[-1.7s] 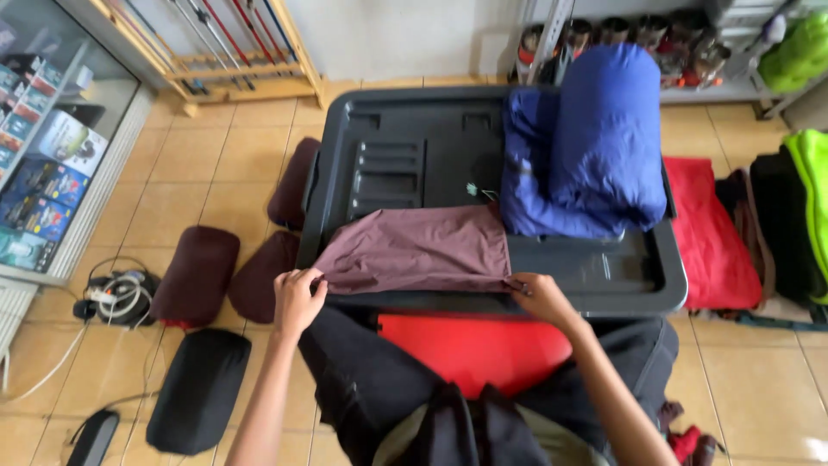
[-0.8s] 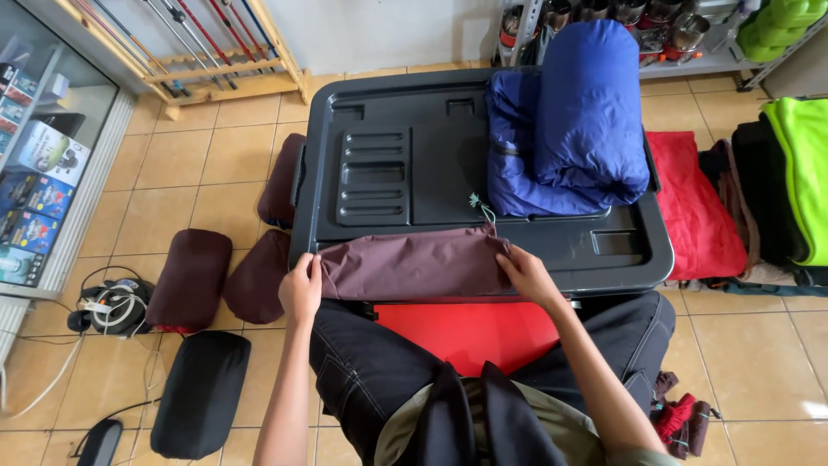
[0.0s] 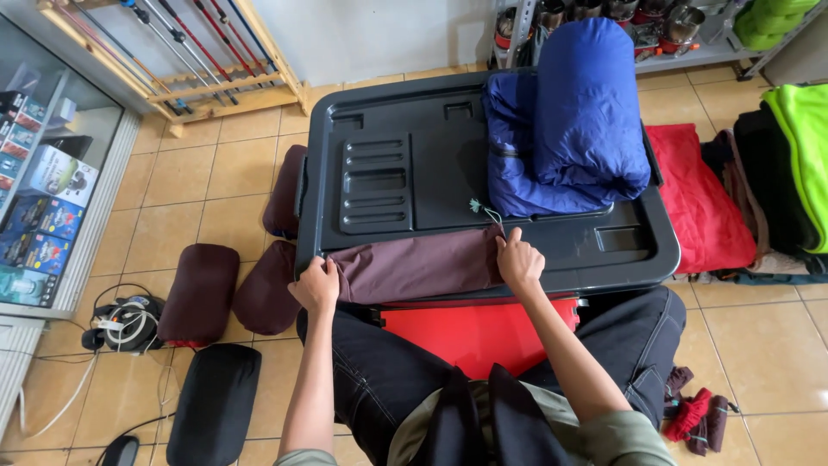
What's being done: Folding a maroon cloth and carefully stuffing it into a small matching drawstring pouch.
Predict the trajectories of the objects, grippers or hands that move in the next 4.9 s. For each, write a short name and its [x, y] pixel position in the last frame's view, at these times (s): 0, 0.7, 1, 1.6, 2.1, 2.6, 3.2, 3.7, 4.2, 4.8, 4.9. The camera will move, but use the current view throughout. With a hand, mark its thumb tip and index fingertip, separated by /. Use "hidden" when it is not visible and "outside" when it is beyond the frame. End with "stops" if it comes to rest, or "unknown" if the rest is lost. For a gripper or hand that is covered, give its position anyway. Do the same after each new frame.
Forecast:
maroon drawstring pouch with teal cord: [414, 267] [416, 261] [415, 262] [415, 250] [412, 250] [387, 221] [411, 210] [441, 228] [451, 222] stops
left hand: [331, 260]/[326, 265] [388, 270]/[377, 247] [377, 269]/[368, 247] [331, 248]/[326, 250] [327, 270]/[322, 264] [319, 287]/[305, 273] [378, 303]/[385, 285] [415, 310]/[426, 276] [435, 289]/[430, 288] [430, 274]/[426, 266] [430, 275]/[426, 270]
right hand: [500, 238]/[516, 244] [454, 266]/[450, 242] [483, 250]/[494, 228] [503, 227]/[507, 225] [491, 236]/[511, 237] [445, 167]/[454, 156] [413, 301]/[399, 268] [461, 304]/[452, 298] [482, 291]/[484, 289] [480, 272]/[476, 270] [483, 266]/[480, 264]

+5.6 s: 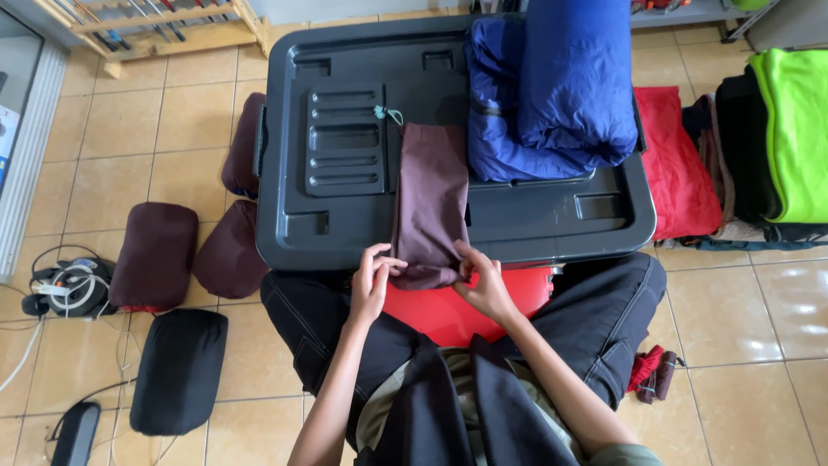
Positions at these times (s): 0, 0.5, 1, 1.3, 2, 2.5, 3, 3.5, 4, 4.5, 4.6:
maroon drawstring pouch with teal cord: [431, 205] [431, 211] [437, 215] [449, 215] [430, 223] [432, 224] [430, 219] [430, 199] [417, 166] [419, 181] [419, 183]
left hand: [386, 266]/[394, 248] [388, 283]/[412, 270] [409, 289]/[416, 277] [437, 284]/[440, 283] [400, 288]/[415, 273] [394, 288]/[413, 277] [397, 290]/[402, 287] [409, 254]/[406, 251] [395, 222]/[392, 212] [405, 242]/[399, 224] [404, 246]/[397, 229]
right hand: [454, 284]/[457, 254] [447, 296]/[442, 288] [465, 299]/[458, 292] [500, 296]/[492, 288] [464, 305]/[455, 285] [472, 277]/[449, 229] [454, 292]/[455, 288] [451, 199]/[446, 186] [444, 188]/[442, 191] [444, 235]/[453, 232] [446, 235]/[452, 237]

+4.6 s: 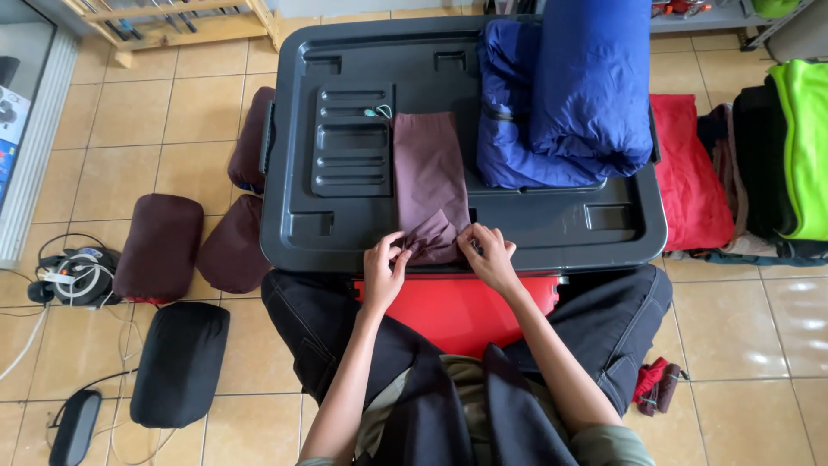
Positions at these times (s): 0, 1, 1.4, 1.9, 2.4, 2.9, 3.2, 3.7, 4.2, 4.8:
maroon drawstring pouch with teal cord: [431, 188] [442, 205] [440, 195] [441, 204] [445, 203] stops
left hand: [412, 251]/[405, 234] [417, 258]/[412, 258] [435, 285]/[440, 245] [418, 279]/[434, 255] [421, 269]/[422, 257] [421, 256]/[415, 254] [430, 258]/[426, 257] [433, 271]/[441, 257] [433, 268]/[434, 259] [430, 256]/[425, 253]
right hand: [456, 242]/[462, 244] [475, 245]/[477, 247] [439, 279]/[444, 245] [477, 275]/[458, 257] [478, 267]/[474, 264] [478, 263]/[480, 250] [472, 271]/[461, 257] [480, 282]/[473, 252] [474, 271]/[472, 264] [474, 261]/[471, 255]

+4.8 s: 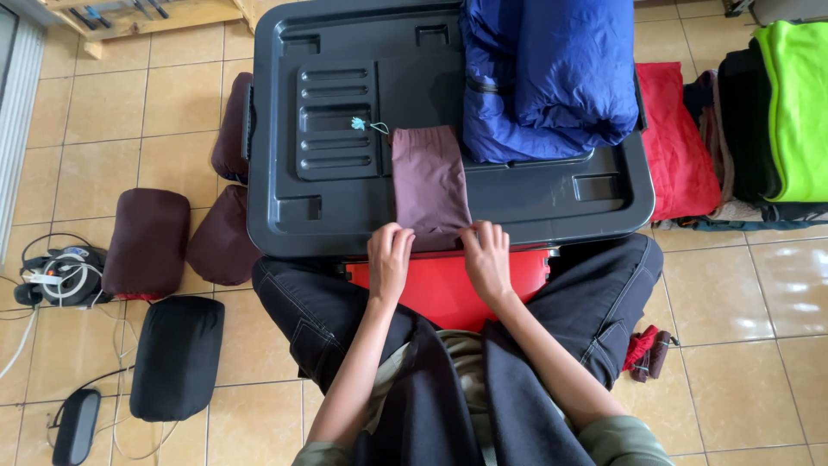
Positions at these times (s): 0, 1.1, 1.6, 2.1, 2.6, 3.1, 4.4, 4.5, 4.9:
maroon drawstring pouch with teal cord: [430, 189] [432, 196] [431, 199] [433, 203] [435, 207] [433, 209] [434, 222] stops
left hand: [417, 237]/[412, 234] [413, 236]/[411, 230] [422, 243]/[424, 238] [418, 247]/[414, 242] [416, 239]/[421, 229] [422, 252]/[426, 239] [419, 252]/[416, 243] [416, 257]/[414, 244] [413, 241]/[408, 230]
right hand: [461, 239]/[457, 233] [458, 234]/[464, 227] [456, 248]/[445, 233] [461, 244]/[460, 236] [457, 238]/[468, 231] [465, 254]/[450, 238] [460, 259]/[453, 241] [462, 257]/[457, 243] [459, 241]/[467, 232]

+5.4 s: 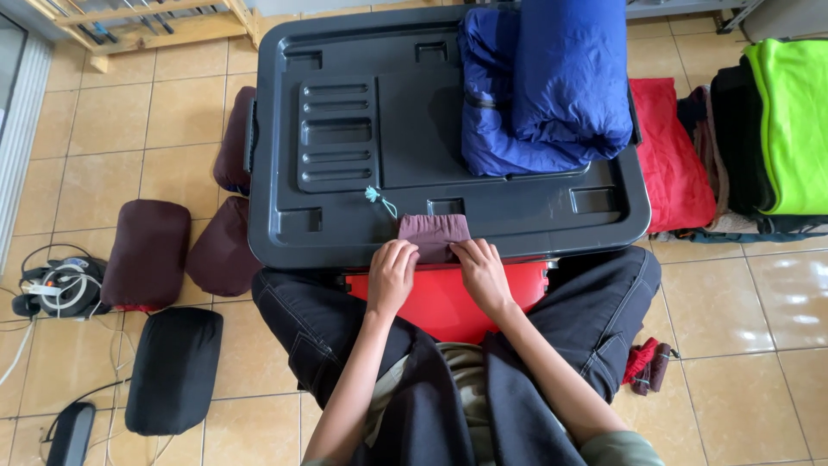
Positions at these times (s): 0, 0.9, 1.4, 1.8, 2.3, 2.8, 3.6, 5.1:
maroon drawstring pouch with teal cord: [433, 238] [434, 248] [435, 251] [441, 243] [420, 195] [370, 181] [320, 213] [416, 236]
left hand: [419, 254]/[418, 249] [416, 252]/[417, 247] [435, 260]/[424, 241] [436, 247]/[442, 231] [432, 208]/[430, 202] [369, 177]/[370, 167] [314, 210]/[315, 197] [441, 258]/[424, 223]
right hand: [459, 256]/[451, 246] [457, 255]/[458, 251] [455, 255]/[455, 248] [456, 237]/[456, 231] [476, 184]/[460, 186] [431, 223]/[424, 185] [449, 230]/[444, 248] [469, 212]/[468, 210]

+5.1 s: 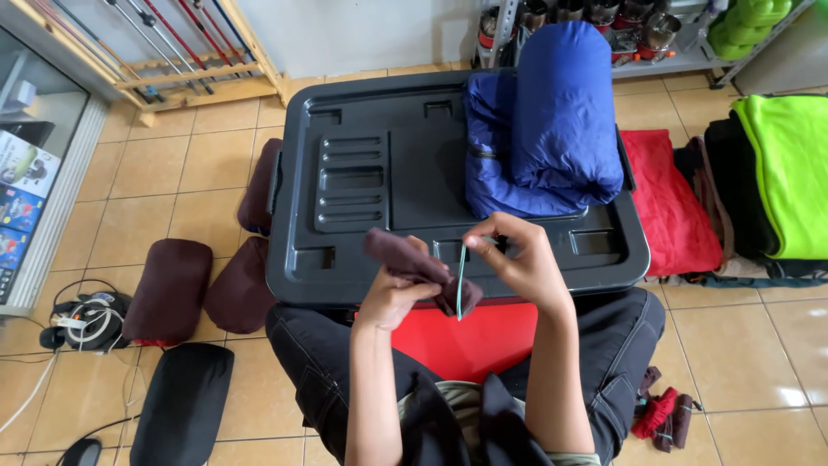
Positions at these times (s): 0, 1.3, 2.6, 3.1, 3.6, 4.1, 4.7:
maroon drawstring pouch with teal cord: [419, 268] [408, 263] [409, 252] [415, 260] [413, 262] [413, 257] [390, 259]
left hand: [442, 289]/[428, 257] [416, 252]/[426, 247] [414, 250]/[410, 224] [417, 263]/[424, 249] [413, 269]/[429, 262] [411, 263]/[428, 262] [393, 265]/[398, 264]
right hand: [465, 246]/[464, 244] [460, 243]/[440, 250] [438, 255]/[425, 238] [435, 270]/[437, 264] [425, 275]/[437, 277] [424, 261]/[431, 258] [424, 273]/[411, 262]

